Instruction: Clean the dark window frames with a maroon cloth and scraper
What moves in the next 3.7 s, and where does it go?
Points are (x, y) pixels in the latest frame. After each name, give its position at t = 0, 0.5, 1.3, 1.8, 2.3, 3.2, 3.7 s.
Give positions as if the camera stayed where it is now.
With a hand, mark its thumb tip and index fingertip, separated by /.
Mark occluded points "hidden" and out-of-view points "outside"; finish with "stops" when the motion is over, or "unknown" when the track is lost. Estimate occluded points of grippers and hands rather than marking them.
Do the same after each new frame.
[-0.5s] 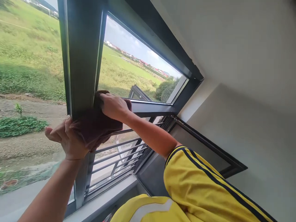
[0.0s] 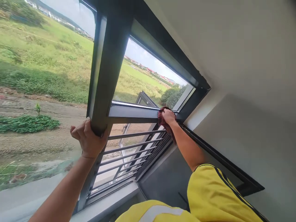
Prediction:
maroon cloth: (163, 121) (166, 123) (169, 127) (166, 126) (173, 123) (132, 99) (162, 105)

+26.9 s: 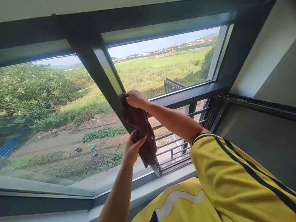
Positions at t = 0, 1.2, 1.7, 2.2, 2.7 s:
left hand: (147, 136)/(142, 128) (147, 139)/(142, 132) (144, 139)/(139, 132) (149, 140)/(144, 134) (149, 139)/(145, 133)
right hand: (129, 98)/(127, 98) (128, 103)/(124, 101) (129, 101)/(126, 99) (132, 106)/(130, 107) (132, 104)/(132, 105)

